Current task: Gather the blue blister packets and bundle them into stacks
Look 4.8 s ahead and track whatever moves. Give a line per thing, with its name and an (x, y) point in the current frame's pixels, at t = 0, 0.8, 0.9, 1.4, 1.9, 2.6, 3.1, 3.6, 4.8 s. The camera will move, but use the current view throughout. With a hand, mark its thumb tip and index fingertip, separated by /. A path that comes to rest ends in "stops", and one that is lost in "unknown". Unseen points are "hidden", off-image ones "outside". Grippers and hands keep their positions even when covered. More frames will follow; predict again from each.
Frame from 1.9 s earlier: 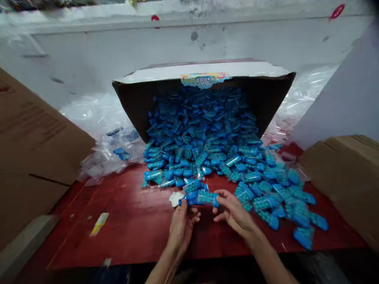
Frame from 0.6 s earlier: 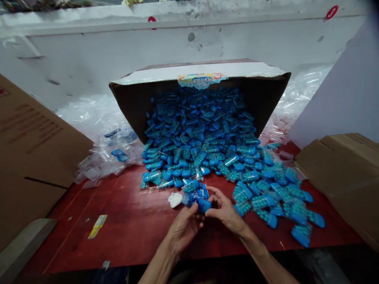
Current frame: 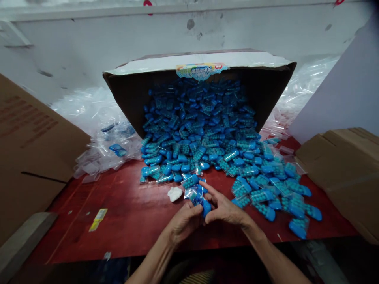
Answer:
blue blister packet: (203, 207) (133, 204) (133, 208) stops
blue blister packet: (190, 181) (190, 181) (190, 181) (187, 177) (178, 183) (192, 187) (194, 182) stops
blue printed sleeve: hidden hidden hidden hidden hidden (207, 181) (201, 195) (196, 200) (186, 193)
left hand: (203, 205)/(208, 201) (137, 205)/(144, 200) (152, 200)/(155, 197) (177, 183)/(177, 183) (179, 182)/(180, 183) (197, 186)/(195, 185) (195, 186)/(200, 188) (196, 196)/(199, 197) (182, 193)/(182, 196)
right hand: (205, 223)/(201, 182) (194, 183)/(192, 173) (192, 184)/(190, 173) (189, 179)/(192, 176) (197, 185)/(198, 188) (213, 174)/(211, 175) (206, 186)/(206, 174) (200, 194)/(202, 199) (199, 178)/(196, 178)

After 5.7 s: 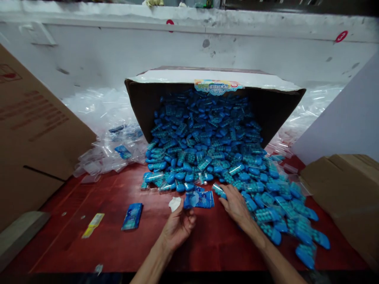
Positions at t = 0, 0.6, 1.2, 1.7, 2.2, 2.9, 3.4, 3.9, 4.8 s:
blue blister packet: (219, 191) (210, 202) (210, 208) (207, 206) (208, 208) (210, 209) (210, 215) (209, 216) (139, 198)
blue printed sleeve: (191, 200) (193, 203) (196, 205) (199, 205) hidden hidden hidden hidden hidden
left hand: (186, 200)/(188, 207) (189, 201)/(191, 207) (191, 201)/(194, 207) (195, 202)/(196, 203) (196, 201)/(199, 201) (201, 201)/(204, 205) (208, 216)/(211, 209) (209, 214)/(213, 214) (201, 198)/(199, 204)
right hand: (222, 197)/(218, 186) (215, 201)/(213, 192) (216, 211)/(213, 199) (212, 209)/(210, 199) (213, 209)/(209, 197) (214, 214)/(214, 195) (215, 236)/(211, 191) (211, 230)/(208, 195) (210, 192)/(208, 194)

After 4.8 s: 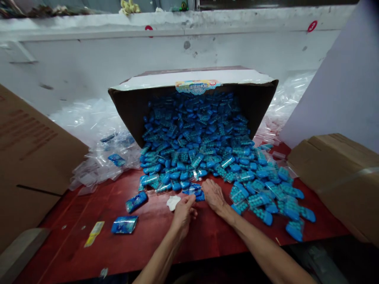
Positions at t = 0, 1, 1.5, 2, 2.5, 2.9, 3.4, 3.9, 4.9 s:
blue blister packet: hidden hidden hidden (203, 178) (201, 183) (202, 183) (200, 187) (202, 190) (202, 194)
left hand: (195, 194)/(194, 200) (202, 180)/(203, 183) (194, 182)/(195, 187) (191, 182)/(193, 187) (190, 183)/(192, 187) (192, 182)/(192, 187) (195, 185)/(196, 188) (197, 187)/(197, 187) (201, 195)/(205, 192)
right hand: (204, 187)/(203, 190) (203, 177)/(205, 185) (216, 168)/(210, 159) (207, 184)/(201, 171) (206, 191)/(201, 178) (206, 191)/(203, 177) (206, 194)/(199, 180) (205, 198)/(199, 175) (203, 205)/(201, 173)

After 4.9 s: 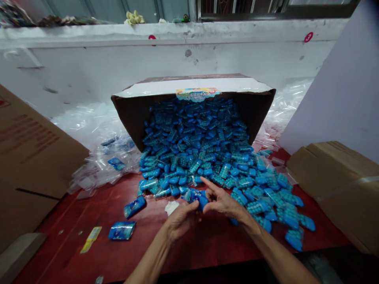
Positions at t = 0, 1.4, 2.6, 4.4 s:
blue blister packet: (201, 200) (125, 213) stops
blue printed sleeve: hidden (196, 197) (194, 203) (199, 190)
left hand: (200, 201)/(203, 198) (191, 197)/(191, 204) (193, 197)/(192, 201) (192, 187)/(192, 192)
right hand: (202, 211)/(200, 178) (200, 192)/(201, 193) (203, 188)/(201, 190) (205, 193)/(200, 195)

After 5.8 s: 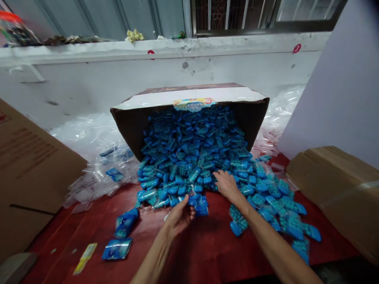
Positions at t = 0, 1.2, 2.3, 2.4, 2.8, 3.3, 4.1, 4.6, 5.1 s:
blue blister packet: hidden (208, 196) (204, 199) (203, 198) (197, 197) (198, 206) (197, 206) (131, 209) (85, 223)
left hand: (190, 195)/(191, 203) (191, 198)/(193, 205) (188, 195)/(191, 201) (188, 193)/(191, 200) (193, 193)/(196, 195) (194, 201)/(198, 197) (200, 209)/(202, 203) (121, 214)/(140, 201) (192, 208)/(191, 212)
right hand: (218, 181)/(213, 175) (214, 199)/(208, 194) (208, 203)/(203, 198) (208, 202)/(203, 197) (203, 206)/(196, 199) (204, 206)/(199, 184) (207, 209)/(202, 191) (205, 202)/(202, 200) (202, 204)/(201, 206)

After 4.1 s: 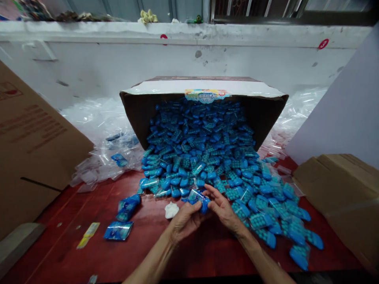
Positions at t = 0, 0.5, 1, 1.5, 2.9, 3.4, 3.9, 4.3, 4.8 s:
blue blister packet: (200, 200) (134, 194) (89, 203) stops
blue blister packet: hidden hidden hidden hidden hidden hidden hidden (213, 191) (206, 196)
left hand: (202, 202)/(204, 197) (124, 198)/(143, 188) (193, 201)/(192, 205) (198, 196)/(198, 198) (195, 193)/(193, 200) (193, 194)/(192, 201) (191, 192)/(190, 202) (188, 195)/(188, 204) (188, 196)/(189, 203)
right hand: (209, 203)/(205, 186) (207, 197)/(203, 194) (203, 198)/(202, 200) (200, 194)/(199, 197) (214, 184)/(217, 173) (215, 184)/(218, 172) (214, 187)/(219, 175) (212, 202)/(206, 191) (214, 194)/(212, 184)

